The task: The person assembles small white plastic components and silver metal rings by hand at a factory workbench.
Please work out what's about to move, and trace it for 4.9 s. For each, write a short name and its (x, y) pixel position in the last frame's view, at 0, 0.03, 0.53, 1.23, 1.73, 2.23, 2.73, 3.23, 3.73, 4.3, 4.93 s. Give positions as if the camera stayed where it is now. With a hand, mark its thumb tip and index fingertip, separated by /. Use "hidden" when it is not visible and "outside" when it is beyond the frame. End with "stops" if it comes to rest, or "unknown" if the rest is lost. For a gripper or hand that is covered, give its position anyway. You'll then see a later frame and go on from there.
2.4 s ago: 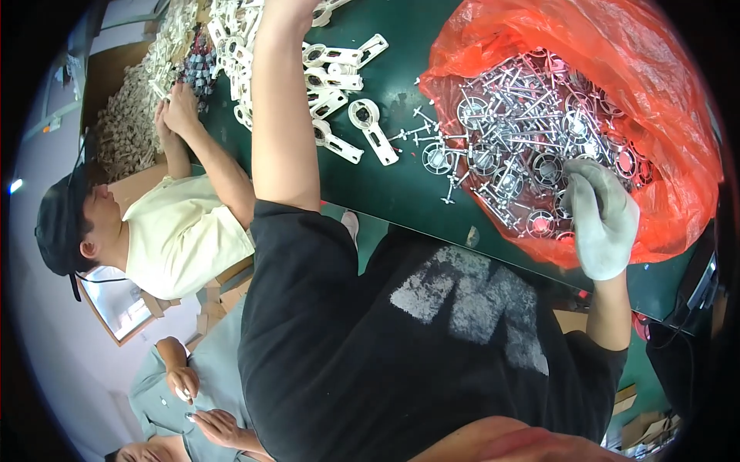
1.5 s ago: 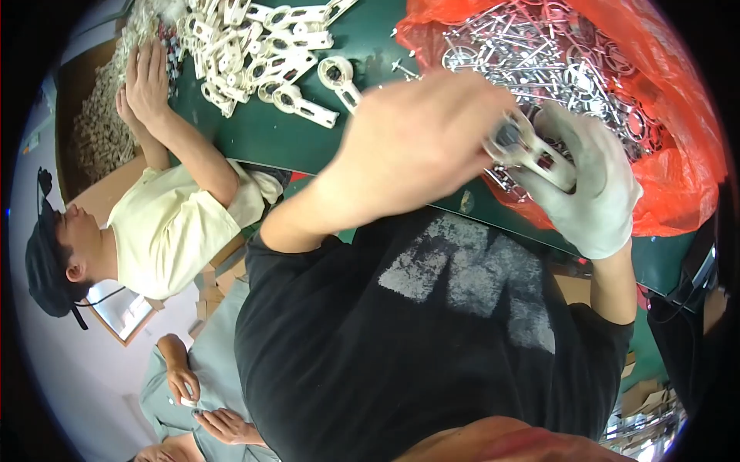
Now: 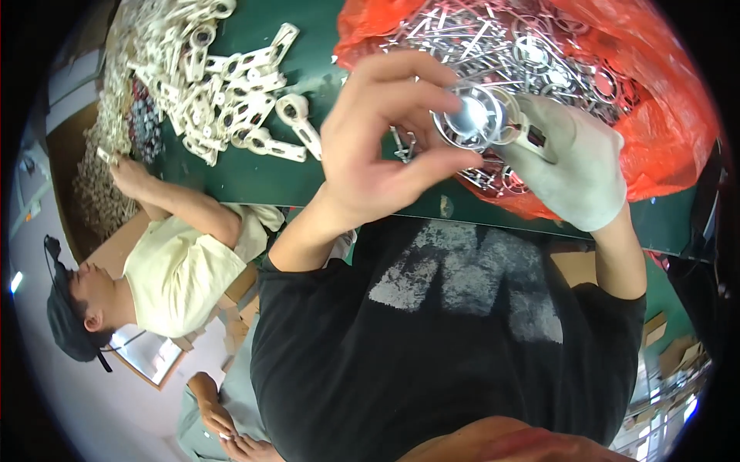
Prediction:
white plastic fan housing: (509, 122) (515, 127) (516, 127) (529, 141) outside hidden hidden hidden hidden hidden hidden
silver ring grille: (468, 117) (483, 123) (492, 113) (515, 150) outside hidden hidden hidden hidden hidden hidden
white plastic fan housing: (279, 46) (279, 46) (279, 46) (279, 46) (279, 46) (270, 31) (505, 111) (607, 86) (587, 63) (546, 112) (549, 116)
silver ring grille: hidden hidden hidden hidden hidden hidden hidden hidden (517, 27) (528, 87) (527, 100)
left hand: (465, 142)/(441, 84) (486, 160)/(472, 104) (494, 142)/(502, 76) (539, 193)/(551, 123) outside (290, 36)/(267, 38) (485, 138)/(497, 121) (521, 15)/outside (525, 17)/(533, 15) (522, 118)/(526, 54) (517, 124)/(544, 76)
right hand: (502, 141)/(508, 106) (502, 141)/(508, 106) (505, 135)/(510, 101) (498, 165)/(493, 132) (506, 140)/(505, 106) (505, 137)/(500, 121) (532, 138)/(494, 118) (575, 80)/(576, 53) (569, 72)/(583, 47) (523, 121)/(533, 85) (529, 126)/(536, 87)

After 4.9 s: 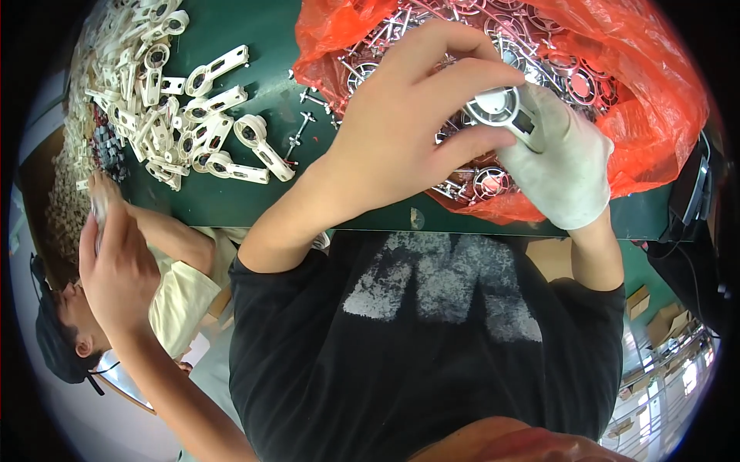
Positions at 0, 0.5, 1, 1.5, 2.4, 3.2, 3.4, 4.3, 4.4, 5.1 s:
white plastic fan housing: (517, 119) (519, 121) (524, 130) (504, 139) hidden hidden hidden hidden hidden hidden
silver ring grille: (493, 102) (491, 101) (495, 123) (491, 146) hidden hidden hidden hidden hidden hidden
white plastic fan housing: (216, 69) (216, 69) (216, 69) (216, 69) (216, 69) (588, 48) (569, 52) (515, 104) (515, 106) (498, 134)
silver ring grille: hidden hidden hidden hidden hidden hidden hidden (496, 89) (496, 97) (502, 152)
left hand: (482, 128)/(511, 78) (475, 121)/(517, 81) (478, 140)/(528, 92) (522, 167)/(543, 128) (214, 72)/(199, 49) (511, 2)/outside outside (485, 120)/(524, 62) (484, 124)/(527, 68) (532, 178)/(547, 131)
right hand: (495, 127)/(501, 86) (493, 131)/(507, 81) (492, 136)/(500, 91) (477, 146)/(477, 118) (475, 133)/(472, 109) (571, 51)/(571, 27) (566, 58)/(569, 32) (500, 108)/(514, 72) (498, 113)/(511, 74) (484, 161)/(481, 126)

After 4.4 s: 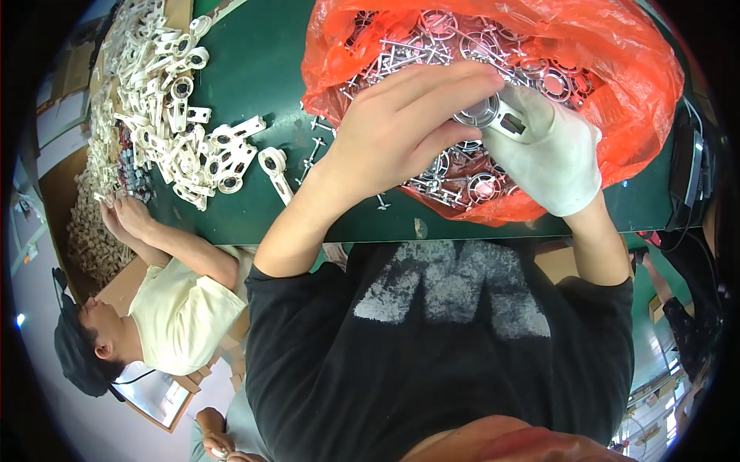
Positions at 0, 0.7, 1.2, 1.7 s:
white plastic fan housing: (502, 117) (493, 144) (279, 24) hidden
silver ring grille: (475, 109) (483, 156) (228, 36) hidden
left hand: (468, 135)/(493, 78) (508, 173)/(520, 130) (203, 24)/(220, 26) (288, 157)/(269, 135)
right hand: (480, 123)/(488, 86) (471, 167)/(464, 136) (472, 153)/(462, 109) (473, 142)/(465, 113)

